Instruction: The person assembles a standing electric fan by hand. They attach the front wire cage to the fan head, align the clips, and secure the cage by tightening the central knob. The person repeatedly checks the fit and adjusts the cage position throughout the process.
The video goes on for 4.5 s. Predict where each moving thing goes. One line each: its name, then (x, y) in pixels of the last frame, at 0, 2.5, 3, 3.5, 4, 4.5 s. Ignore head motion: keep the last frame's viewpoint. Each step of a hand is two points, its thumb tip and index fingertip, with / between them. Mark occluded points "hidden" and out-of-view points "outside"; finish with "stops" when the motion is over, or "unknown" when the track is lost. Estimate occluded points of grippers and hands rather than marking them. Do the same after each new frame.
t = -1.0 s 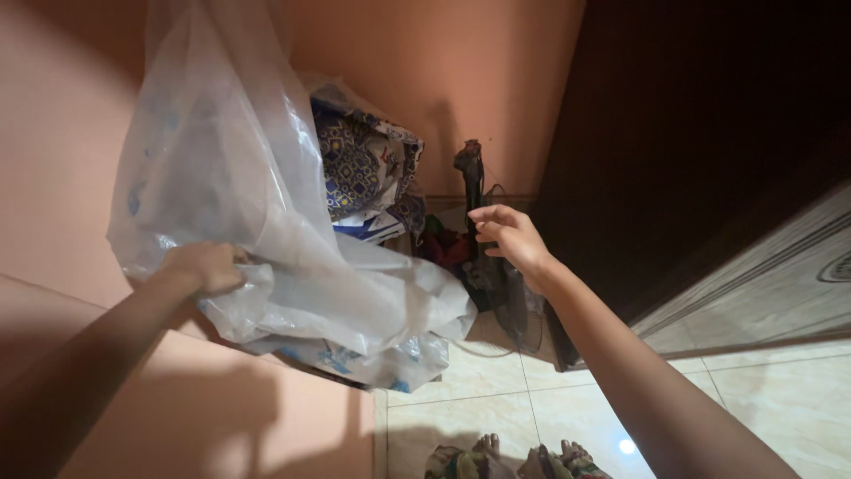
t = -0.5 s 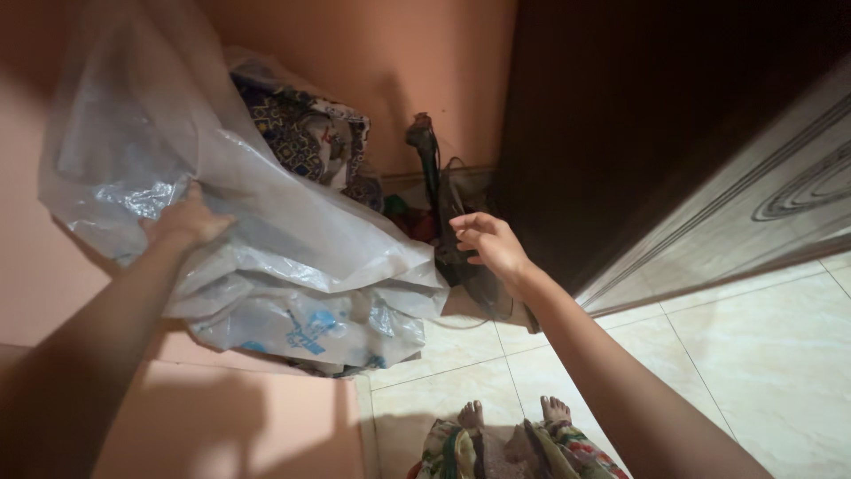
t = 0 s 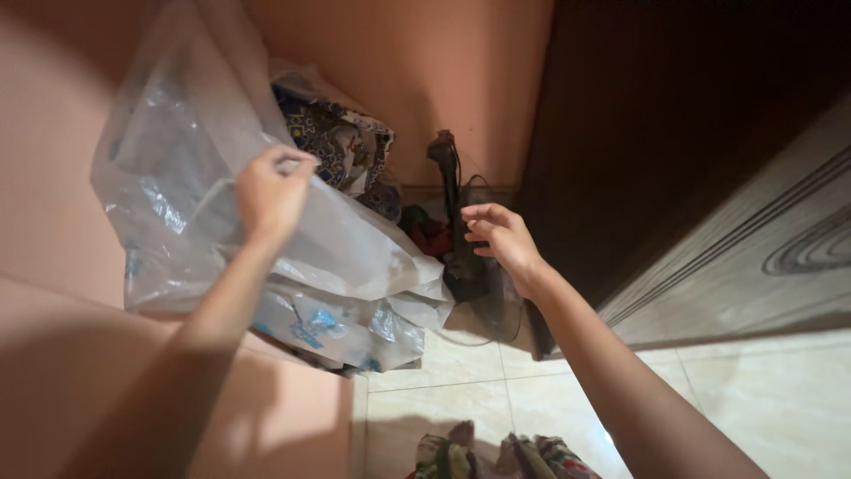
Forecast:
right hand: (475, 221)/(463, 214) outside outside outside outside outside

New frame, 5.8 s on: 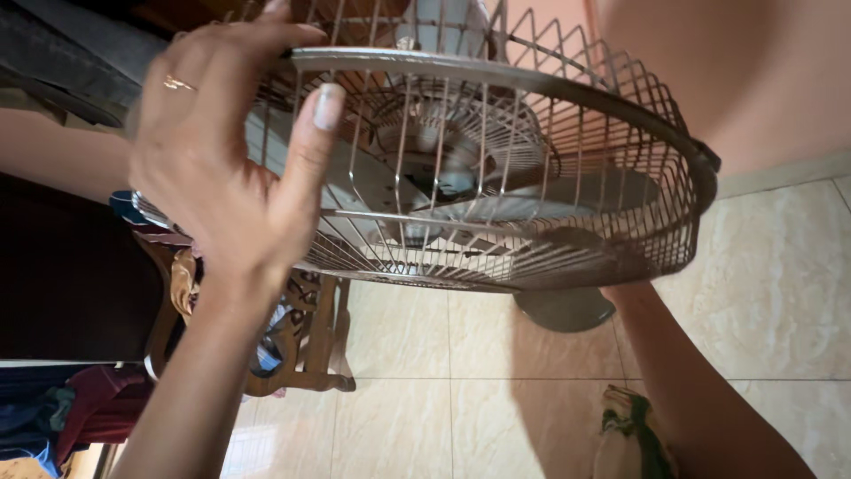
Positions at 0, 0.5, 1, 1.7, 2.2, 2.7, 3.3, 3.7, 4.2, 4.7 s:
standing fan with wire cage: (439, 186) (432, 197) (281, 248) (242, 277) (253, 322) (220, 327) (173, 339) (191, 337) (194, 331) (188, 330)
left hand: (322, 104)/(304, 54) (311, 132)/(129, 38) (45, 130)/(33, 107) (122, 272)/(133, 264) (144, 288)/(159, 280) (151, 280)/(157, 271) outside (63, 133)/(59, 75) (135, 165)/(159, 87) (140, 246)/(147, 88)
right hand: (604, 229)/(593, 226) (693, 253)/(680, 256) outside (291, 267)/(293, 204) (369, 244)/(380, 248) (337, 269)/(356, 267) (219, 157)/(269, 48) (179, 154)/(147, 92) (188, 108)/(171, 65) (191, 95)/(201, 76)

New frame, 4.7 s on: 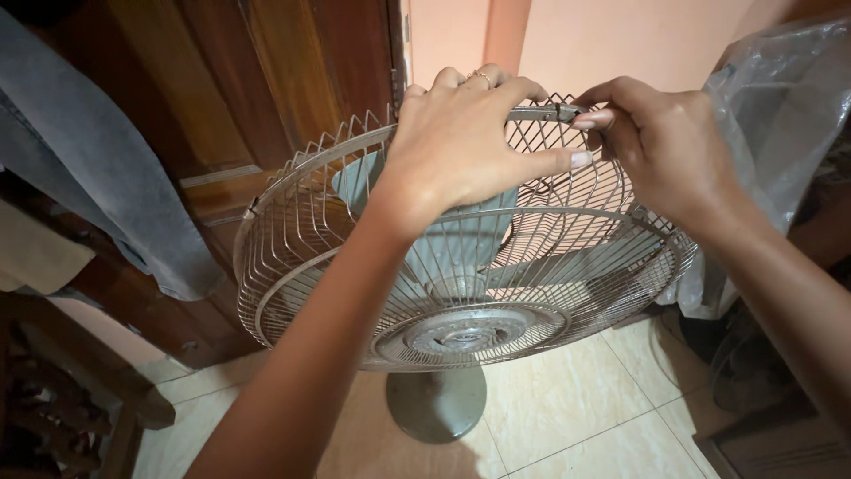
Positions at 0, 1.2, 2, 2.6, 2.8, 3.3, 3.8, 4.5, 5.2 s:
standing fan with wire cage: (459, 273) (478, 271) (489, 255) (479, 246) (479, 247) (456, 273) (502, 291) (530, 291) (507, 289)
left hand: (578, 168)/(535, 94) (582, 120)/(565, 78) (557, 129)/(511, 96) (562, 86)/(515, 81) (490, 19)/(484, 36) (466, 131)/(447, 97) (549, 132)/(535, 103) (562, 109)/(560, 93) (567, 112)/(566, 93)
right hand: (601, 105)/(588, 99) (640, 65)/(610, 82) (634, 56)/(613, 83) (621, 73)/(606, 92) (635, 72)/(615, 84) (667, 86)/(667, 89) (757, 247)/(727, 260) (678, 236)/(689, 271) (655, 234)/(657, 245)

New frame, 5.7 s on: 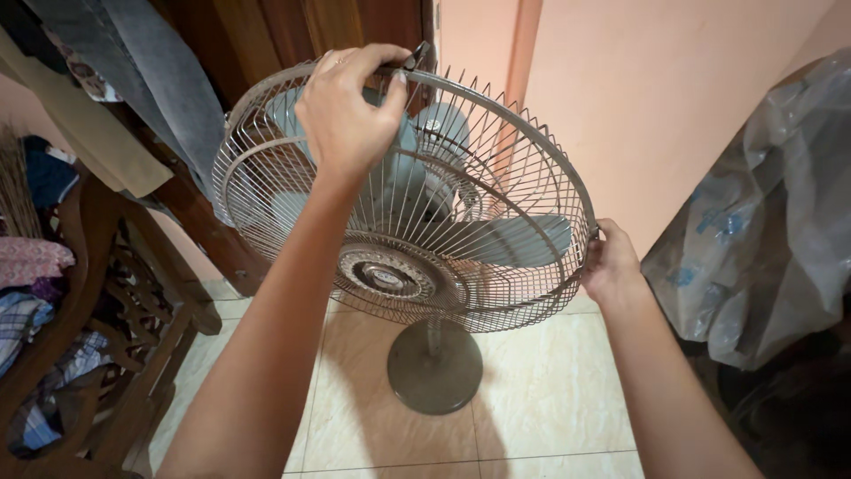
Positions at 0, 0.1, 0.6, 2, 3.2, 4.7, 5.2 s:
standing fan with wire cage: (406, 233) (405, 232) (410, 229) (398, 223) (404, 216) (400, 219) (401, 222)
left hand: (399, 78)/(401, 58) (399, 76)/(401, 56) (473, 95)/(480, 71) (592, 245)/(594, 214) (589, 263)/(579, 229) (583, 252)/(572, 233) (619, 242)/(616, 223)
right hand: (598, 221)/(595, 234) (604, 230)/(598, 249) (586, 264)/(587, 216) (588, 262)/(598, 257) (588, 262)/(602, 267) (601, 260)/(598, 257) (590, 259)/(592, 245)

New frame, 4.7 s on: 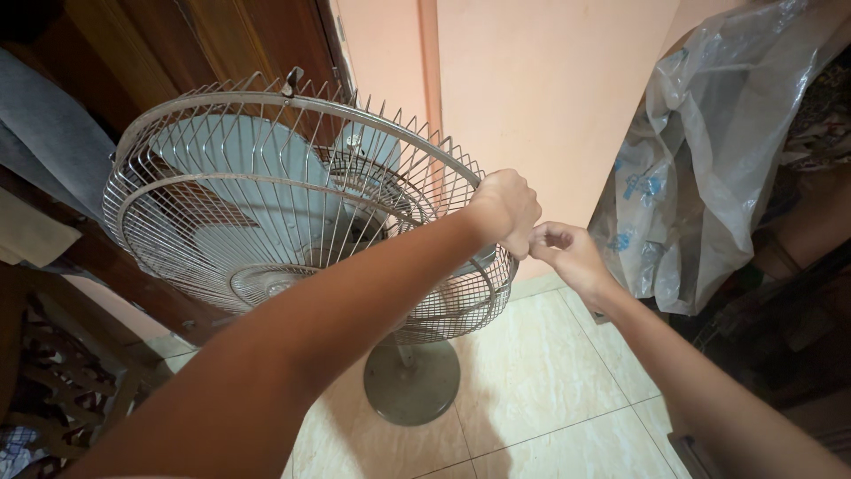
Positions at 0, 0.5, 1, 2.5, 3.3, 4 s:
standing fan with wire cage: (326, 239) (326, 243) (330, 248) (323, 251) (300, 242) (272, 250)
left hand: (509, 244)/(498, 226) (538, 230)/(534, 212) (201, 174)/(159, 161) (114, 178)/(122, 195) (144, 164)/(157, 147) (148, 158)/(154, 156)
right hand: (530, 248)/(528, 245) (520, 249)/(520, 235) (495, 247)/(495, 228) (519, 220)/(507, 226) (70, 105)/(48, 73) (152, 155)/(155, 138)

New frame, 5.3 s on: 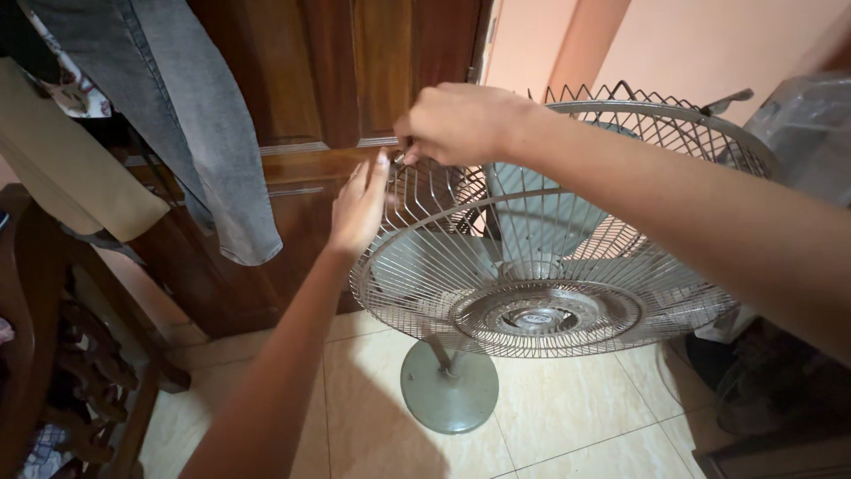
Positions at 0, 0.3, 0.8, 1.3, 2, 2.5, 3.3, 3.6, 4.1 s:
standing fan with wire cage: (532, 263) (529, 261) (522, 257) (519, 255) (561, 236) (567, 224) (542, 234) stops
left hand: (380, 159)/(382, 153) (372, 157)/(378, 159) (375, 151)/(373, 166) (363, 156)/(373, 157) (495, 247)/(475, 220) (538, 268)/(512, 229) (688, 171)/(691, 104) (686, 163)/(690, 110) (688, 161)/(696, 108)
right hand: (409, 161)/(417, 149) (415, 151)/(399, 133) (429, 154)/(383, 133) (407, 136)/(390, 98) (570, 211)/(571, 191) (569, 221)/(599, 225) (569, 223)/(593, 237) stops

